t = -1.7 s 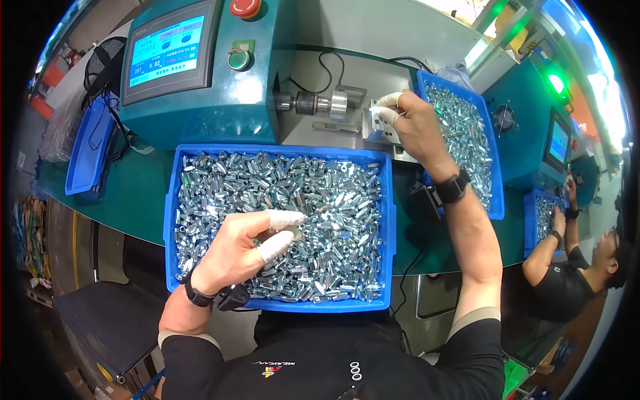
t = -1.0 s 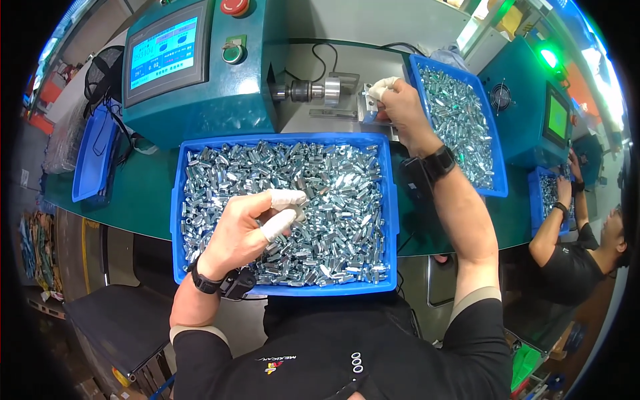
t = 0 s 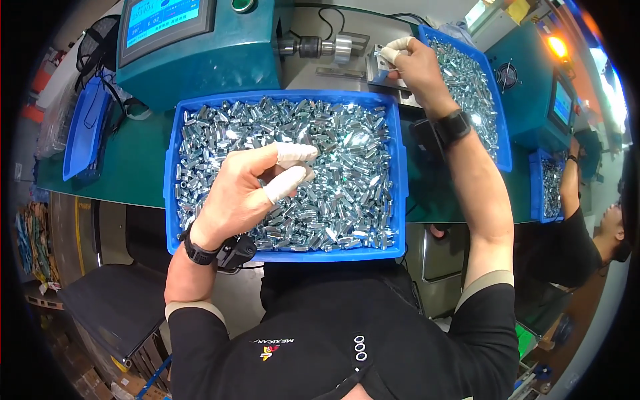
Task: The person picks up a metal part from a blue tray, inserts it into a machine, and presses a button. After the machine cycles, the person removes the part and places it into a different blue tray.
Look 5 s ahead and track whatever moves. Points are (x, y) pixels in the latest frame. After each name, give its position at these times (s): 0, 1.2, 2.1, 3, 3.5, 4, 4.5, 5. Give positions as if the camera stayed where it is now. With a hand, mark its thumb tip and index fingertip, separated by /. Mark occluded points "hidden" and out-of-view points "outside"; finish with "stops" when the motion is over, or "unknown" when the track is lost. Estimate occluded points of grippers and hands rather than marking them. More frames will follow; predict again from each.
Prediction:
sliding metal fixture block: (376, 67) (376, 66) (357, 56) (359, 56) (383, 63) stops
right hand: (381, 48)/(385, 52) (383, 67)/(383, 58) (358, 73)/(356, 56) (364, 68)/(356, 57) (377, 46)/(386, 35) (407, 50)/(420, 32) (342, 122)/(332, 112) (351, 116)/(345, 109)

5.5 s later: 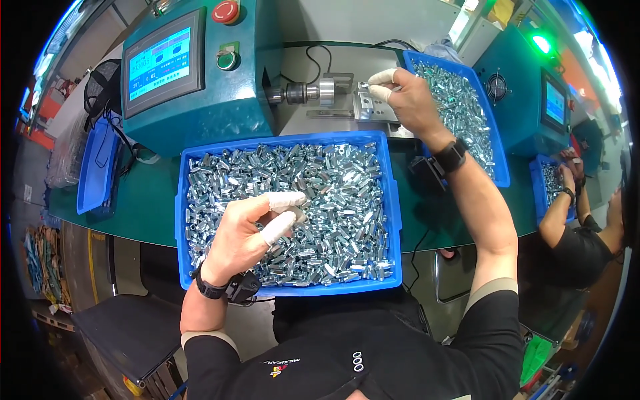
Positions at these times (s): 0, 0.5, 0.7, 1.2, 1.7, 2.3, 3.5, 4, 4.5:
sliding metal fixture block: (364, 103) (364, 103) (364, 103) (361, 104) (346, 100) (342, 97) (362, 104) stops
right hand: (373, 89)/(374, 82) (368, 91)/(366, 84) (367, 96)/(368, 86) (367, 110)/(368, 96) (352, 111)/(346, 100) (350, 114)/(341, 100) (349, 90)/(364, 70) (437, 103)/(446, 86) (349, 179)/(340, 173)

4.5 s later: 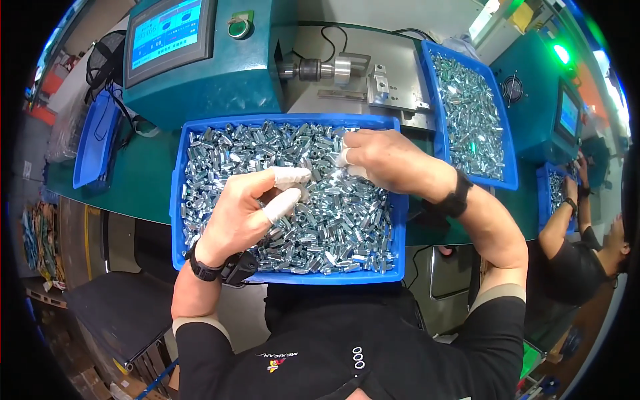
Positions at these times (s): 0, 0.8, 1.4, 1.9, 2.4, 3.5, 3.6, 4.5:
sliding metal fixture block: (380, 87) (380, 87) (380, 87) (373, 86) (354, 82) (361, 84) (378, 86) (383, 87)
right hand: (356, 164)/(347, 158) (389, 75)/(392, 71) (384, 84)/(385, 74) (379, 96)/(376, 83) (362, 102)/(357, 83) (375, 93)/(367, 79) (389, 83)/(384, 76) (458, 92)/(467, 79)

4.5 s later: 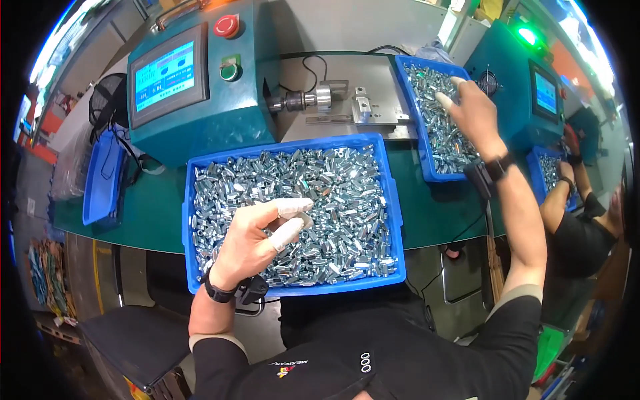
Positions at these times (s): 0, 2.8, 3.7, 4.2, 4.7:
sliding metal fixture block: (362, 107) (359, 108) (337, 106) stops
right hand: (430, 97)/(437, 82) (369, 107)/(367, 98) (352, 108)/(344, 102) (349, 109)/(338, 104) (349, 109)/(337, 103)

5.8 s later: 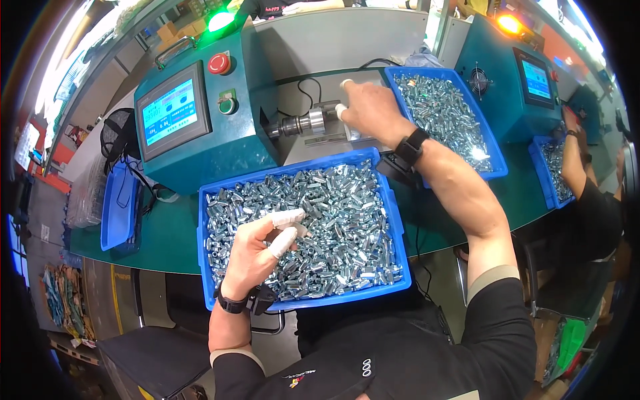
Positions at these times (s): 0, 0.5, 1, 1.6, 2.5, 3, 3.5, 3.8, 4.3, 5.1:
sliding metal fixture block: (352, 129) (352, 129) (352, 129) (352, 129) (348, 125) (334, 125) (329, 125) (329, 126) (329, 125) hidden
small silver metal part: hidden hidden (358, 145) (349, 110) hidden hidden hidden hidden hidden hidden
right hand: (341, 109)/(349, 88) (386, 151)/(383, 139) (364, 155)/(354, 145) (354, 114)/(353, 106) (356, 127)/(355, 120) (346, 130)/(339, 125) (340, 132)/(332, 125) (338, 132)/(331, 126) (338, 130)/(331, 126) (337, 113)/(347, 100)

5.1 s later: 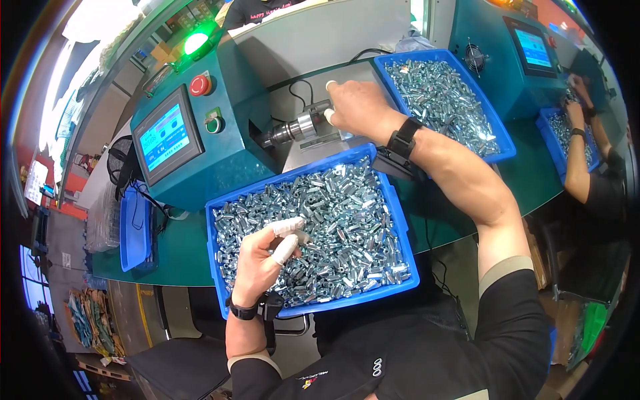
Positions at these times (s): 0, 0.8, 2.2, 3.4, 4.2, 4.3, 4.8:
sliding metal fixture block: hidden (341, 125) (341, 125) (341, 125) (325, 127) stops
small silver metal part: hidden hidden (349, 107) (339, 116) hidden hidden hidden
left hand: (294, 239)/(300, 222) (302, 242)/(310, 225) (307, 244)/(309, 225) (308, 246)/(309, 226) (307, 246)/(313, 228) (307, 245)/(313, 228) (300, 245)/(309, 229)
right hand: (331, 113)/(339, 98) (402, 128)/(398, 115) (354, 109)/(354, 102) (351, 125)/(347, 108) (339, 134)/(333, 123) stops

